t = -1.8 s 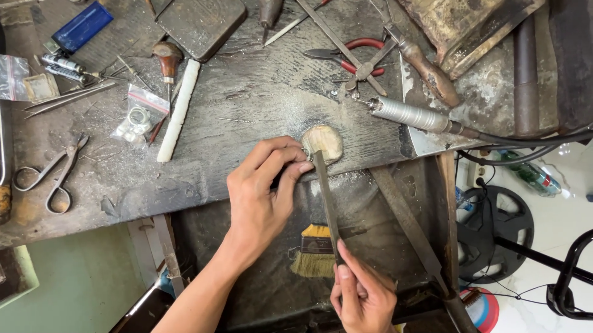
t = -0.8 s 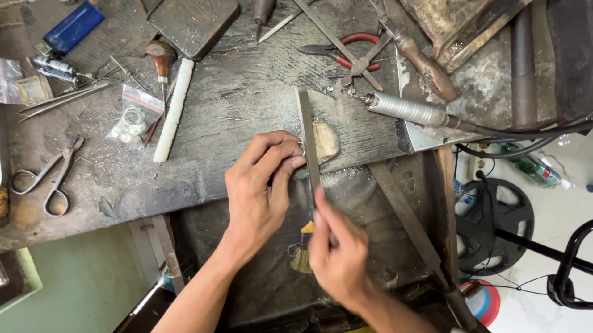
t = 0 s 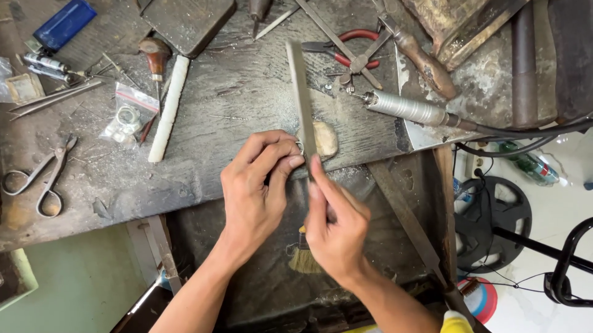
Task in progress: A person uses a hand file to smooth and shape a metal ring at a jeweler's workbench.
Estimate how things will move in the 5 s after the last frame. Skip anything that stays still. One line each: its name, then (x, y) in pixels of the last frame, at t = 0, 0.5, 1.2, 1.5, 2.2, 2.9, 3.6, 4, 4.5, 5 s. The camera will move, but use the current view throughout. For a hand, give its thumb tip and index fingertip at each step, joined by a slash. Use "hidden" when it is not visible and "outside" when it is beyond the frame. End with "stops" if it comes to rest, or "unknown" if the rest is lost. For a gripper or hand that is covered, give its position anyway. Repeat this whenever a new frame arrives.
flat metal hand file: (303, 106) (305, 110) (305, 108) (315, 196) (309, 146) (295, 100) (313, 179) (314, 131) (285, 91) (315, 195)
right hand: (311, 188)/(316, 164) (311, 187)/(315, 165) (312, 187)/(316, 166) (317, 250)/(318, 229) (312, 212)/(312, 193) (311, 183)/(309, 160) (315, 238)/(315, 217) (322, 214)/(318, 191) (312, 173)/(305, 144) (320, 252)/(319, 233)

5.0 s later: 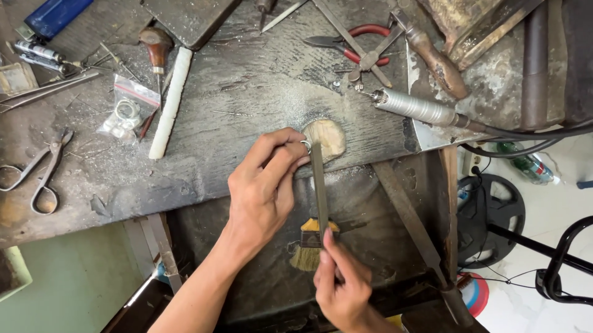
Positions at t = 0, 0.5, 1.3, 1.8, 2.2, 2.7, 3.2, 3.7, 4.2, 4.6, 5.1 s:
flat metal hand file: (322, 196) (330, 173) (327, 181) (299, 108) (318, 158) (327, 197) (317, 116) (329, 204) (315, 119) (313, 134) (324, 188)
left hand: (296, 151)/(306, 153) (295, 153)/(306, 153) (297, 153)/(305, 155) (295, 154)/(307, 156) (284, 152)/(304, 156) (297, 152)/(303, 155) (292, 153)/(305, 155) (293, 153)/(305, 153) (287, 152)/(305, 154) (283, 153)/(305, 153) (276, 153)/(301, 153)
right hand: (325, 254)/(326, 234) (335, 243)/(334, 220) (332, 249)/(332, 226) (324, 188)/(322, 159) (324, 224)/(327, 202) (333, 259)/(334, 239) (329, 201)/(331, 176) (332, 262)/(333, 244) (329, 202)/(330, 179) (322, 205)/(324, 184) (329, 242)/(335, 224)

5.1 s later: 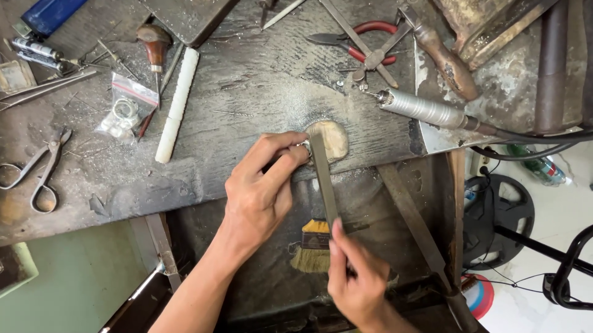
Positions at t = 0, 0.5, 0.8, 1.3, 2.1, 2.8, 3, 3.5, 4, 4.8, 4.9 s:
flat metal hand file: (327, 190) (330, 200) (307, 128) (319, 152) (321, 140) (340, 145) (348, 170) (337, 192) (334, 202) (326, 204) (317, 150)
left hand: (277, 155)/(303, 156) (280, 156)/(302, 157) (277, 157)/(304, 156) (286, 158)/(304, 156) (284, 156)/(305, 160) (310, 159)/(304, 151) (309, 161)/(306, 152) (312, 160)/(304, 157) (310, 158)/(306, 159) stops
right hand: (332, 245)/(338, 227) (339, 261)/(342, 240) (333, 202)/(328, 182) (334, 222)/(335, 199) (343, 221)/(340, 195) (347, 232)/(363, 190) (356, 247)/(367, 211) (349, 262)/(350, 231) (346, 274)/(345, 251) (334, 267)/(335, 248) (321, 225)/(327, 201)

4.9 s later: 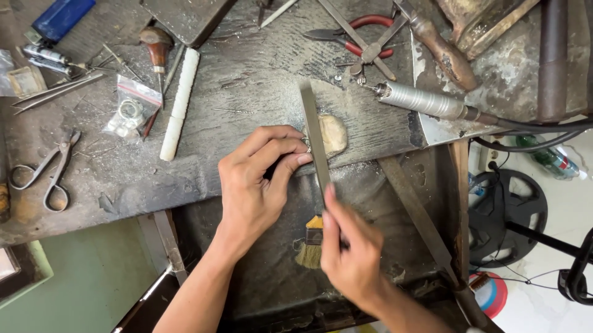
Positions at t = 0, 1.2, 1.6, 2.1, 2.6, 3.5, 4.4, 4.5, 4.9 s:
flat metal hand file: (317, 143) (315, 133) (326, 198) (330, 181) (318, 109) (326, 198) (290, 90) (286, 89) (323, 175)
left hand: (305, 148)/(305, 149) (301, 149)/(305, 152) (297, 147)/(303, 150) (294, 148)/(303, 150) (293, 149)/(304, 151) (295, 147)/(301, 152) (287, 148)/(300, 152) (287, 150)/(298, 154) (292, 146)/(300, 150)
right hand: (323, 217)/(327, 193) (320, 206)/(324, 183) (334, 260)/(333, 238) (332, 250)/(334, 226) (328, 197)/(327, 170) (334, 259)/(335, 235) (317, 173)/(314, 139) (319, 171)/(311, 136) (330, 237)/(334, 216)

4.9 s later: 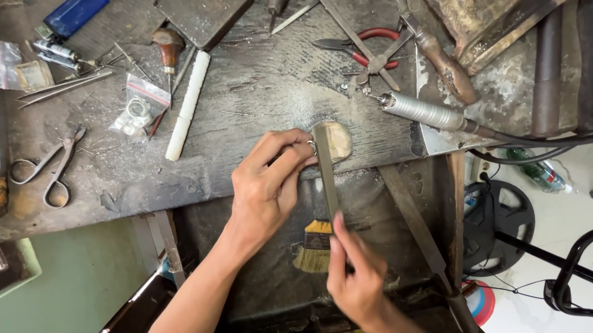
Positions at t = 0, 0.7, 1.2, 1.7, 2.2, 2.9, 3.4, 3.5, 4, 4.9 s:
flat metal hand file: (329, 180) (322, 145) (328, 201) (332, 191) (324, 118) (332, 180) (319, 123) (331, 188) (332, 154) (324, 206)
left hand: (304, 151)/(312, 155) (299, 152)/(312, 155) (299, 151)/(311, 153) (295, 151)/(309, 157) (294, 150)/(310, 157) (291, 151)/(308, 158) (294, 150)/(310, 159) (294, 149)/(310, 158) (299, 150)/(310, 160) (300, 147)/(312, 155)
right hand: (334, 242)/(339, 221) (330, 214)/(331, 192) (331, 258)/(334, 238) (332, 253)/(336, 231) (331, 206)/(338, 178) (336, 247)/(341, 222) (337, 210)/(337, 181) (338, 253)/(340, 228) (339, 230)/(345, 206) (328, 267)/(331, 249)

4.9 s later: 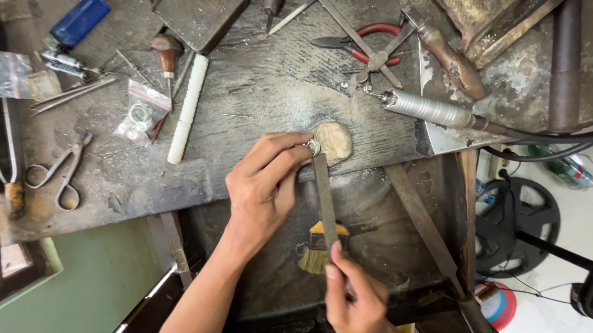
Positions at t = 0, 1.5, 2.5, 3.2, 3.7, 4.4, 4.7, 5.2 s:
flat metal hand file: (327, 207) (331, 196) (334, 127) (337, 194) (335, 156) (330, 202) (303, 102) (303, 107)
silver metal ring: (313, 147) (312, 153) (314, 153) (313, 153) (315, 154) (313, 151) (314, 155) (313, 159)
left hand: (297, 149)/(310, 157) (307, 159)/(309, 160) (306, 157)/(311, 160) (309, 158)/(310, 160) (309, 156)/(312, 162) (308, 154)/(311, 160) (304, 156)/(311, 165) (302, 157)/(311, 166)
right hand: (331, 269)/(334, 251) (342, 261)/(341, 237) (336, 217)/(339, 190) (344, 264)/(346, 238) (341, 235)/(342, 210) (340, 270)/(339, 244) (327, 185)/(320, 149) (323, 188)/(322, 156)

